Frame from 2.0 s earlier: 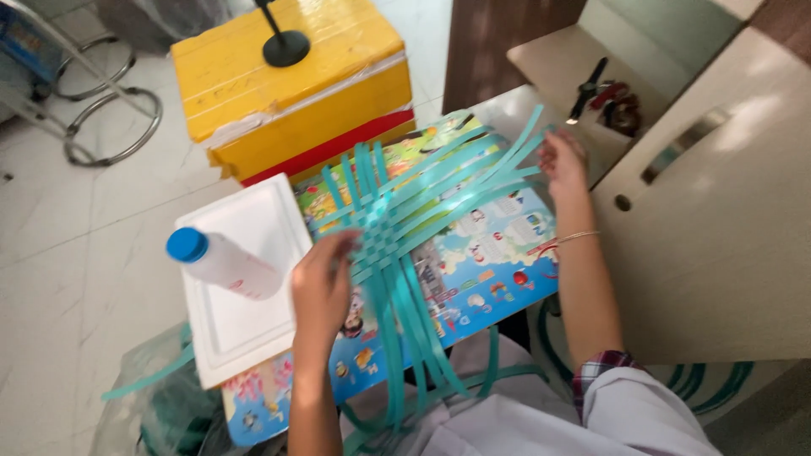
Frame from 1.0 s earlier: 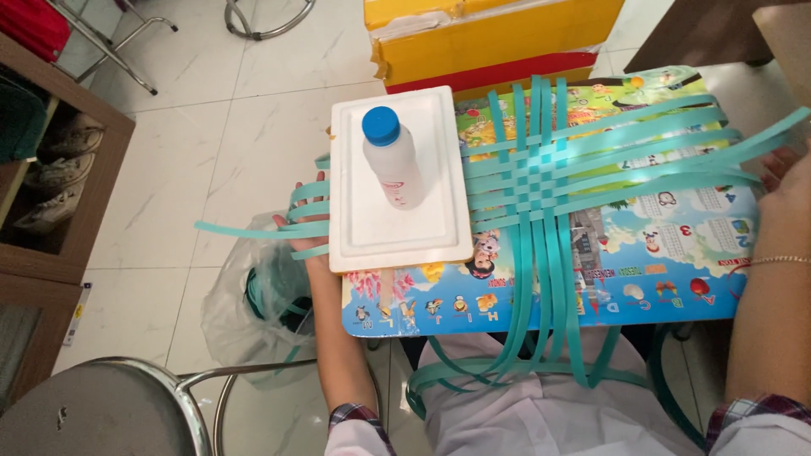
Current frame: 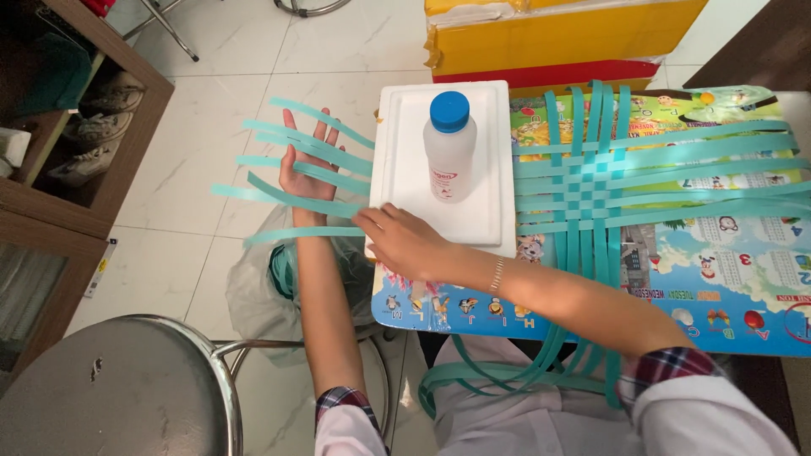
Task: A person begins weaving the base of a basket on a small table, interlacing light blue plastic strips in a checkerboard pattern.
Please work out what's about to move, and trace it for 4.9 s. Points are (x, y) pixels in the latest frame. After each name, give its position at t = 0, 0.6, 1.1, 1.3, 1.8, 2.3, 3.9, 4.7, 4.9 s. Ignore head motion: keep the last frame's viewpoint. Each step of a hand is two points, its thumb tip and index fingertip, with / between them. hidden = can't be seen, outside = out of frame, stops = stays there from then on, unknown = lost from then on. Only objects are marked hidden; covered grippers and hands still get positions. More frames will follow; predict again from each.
light blue plastic strip: (691, 213) (691, 213) (691, 213) (691, 213) (691, 213) (691, 213) (691, 213) (795, 203) outside
left hand: (290, 143)/(285, 111) (223, 144)/(269, 89) (215, 148)/(265, 83) (238, 127)/(266, 80) (227, 133)/(259, 87) (228, 137)/(257, 88) (570, 324)/(553, 273) (776, 226)/(788, 188) (774, 223)/(785, 185)
right hand: (367, 243)/(354, 220) (349, 256)/(332, 219) (351, 260)/(334, 220) (346, 254)/(333, 218) (305, 175)/(309, 158) (297, 171)/(305, 163) outside outside outside

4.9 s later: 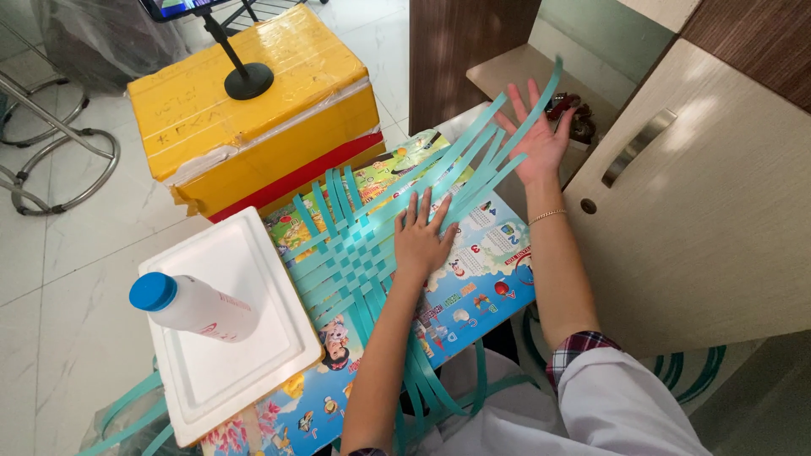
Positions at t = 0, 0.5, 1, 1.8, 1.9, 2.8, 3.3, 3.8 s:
light blue plastic strip: (469, 193) (472, 181) (467, 185) (419, 229) (409, 229) (432, 227) (440, 222) (449, 211)
left hand: (456, 224)/(449, 196) (456, 221)/(449, 194) (428, 214)/(419, 187) (215, 411)/(217, 404) outside outside/(198, 448) (415, 294)/(416, 271) (389, 258)/(407, 240)
right hand: (576, 106)/(534, 82) (535, 88)/(517, 75) (526, 108)/(531, 98) (460, 194)/(464, 169) (439, 205)/(444, 180) (504, 168)/(512, 175) (546, 133)/(524, 125) (510, 133)/(505, 115)

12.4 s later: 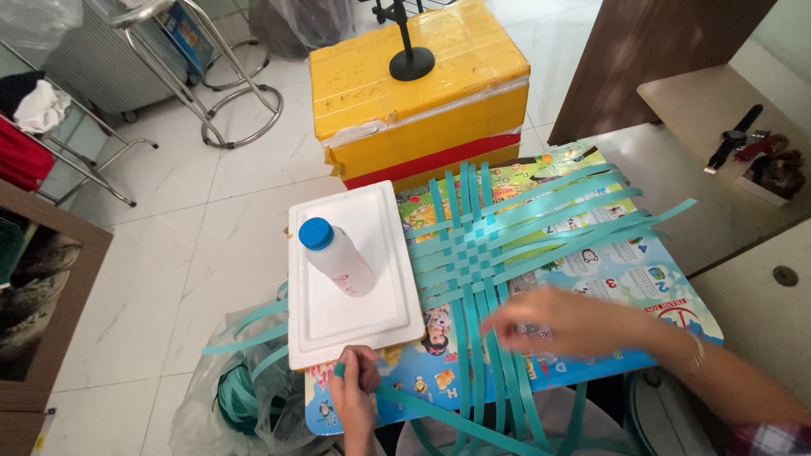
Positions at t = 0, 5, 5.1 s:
light blue plastic strip: (463, 424) (489, 427) (490, 428)
right hand: (501, 344)/(475, 337) outside outside

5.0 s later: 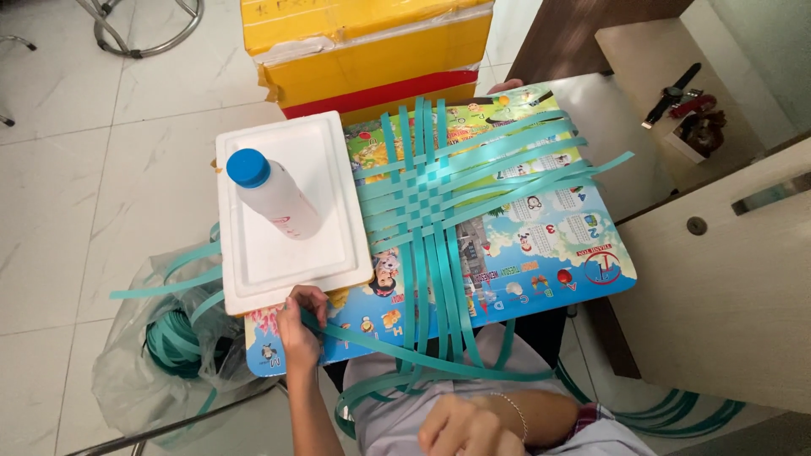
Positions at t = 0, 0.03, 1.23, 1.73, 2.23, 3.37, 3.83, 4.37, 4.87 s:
light blue plastic strip: (431, 362) (431, 363) (463, 304) (506, 276) (524, 284) (500, 265) (498, 264) (482, 287) (470, 308)
left hand: (291, 297)/(326, 300) (291, 297)/(326, 300) (418, 245)/(446, 255) (498, 241)/(499, 241) (467, 218)/(468, 200) (407, 179)/(400, 166) (413, 182)/(406, 168) (420, 188)/(422, 181) (468, 222)/(472, 203)
right hand: outside outside outside/(498, 414) (539, 305)/(530, 316) outside outside/(461, 449) outside/(491, 443) outside/(498, 440) (469, 249)/(466, 240)

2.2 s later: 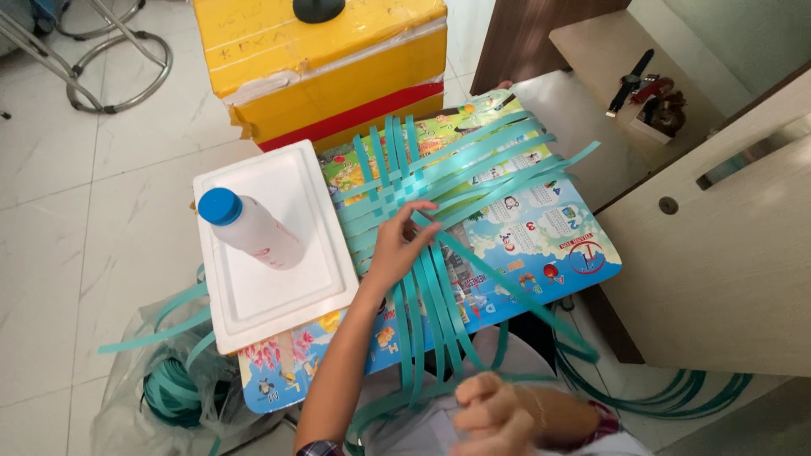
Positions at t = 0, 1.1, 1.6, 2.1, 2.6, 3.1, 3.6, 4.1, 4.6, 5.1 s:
light blue plastic strip: (507, 285) (481, 269) (478, 268) (467, 294) (457, 316) (462, 331) (476, 340) (450, 326) (451, 312) (469, 298)
left hand: (440, 228)/(438, 211) (376, 199)/(367, 187) (382, 201)/(374, 188) (391, 205)/(392, 198) (440, 232)/(440, 213) (401, 291)/(389, 271) (410, 294)/(408, 270) (397, 296)/(398, 259) (397, 271)/(365, 196) (404, 270)/(382, 191)
right hand: outside outside outside/(476, 450) outside/(491, 446) (446, 258)/(443, 249) (442, 273)/(439, 277) (429, 280)/(418, 258) (437, 244)/(424, 232) (418, 182)/(414, 178) (409, 189)/(404, 164)

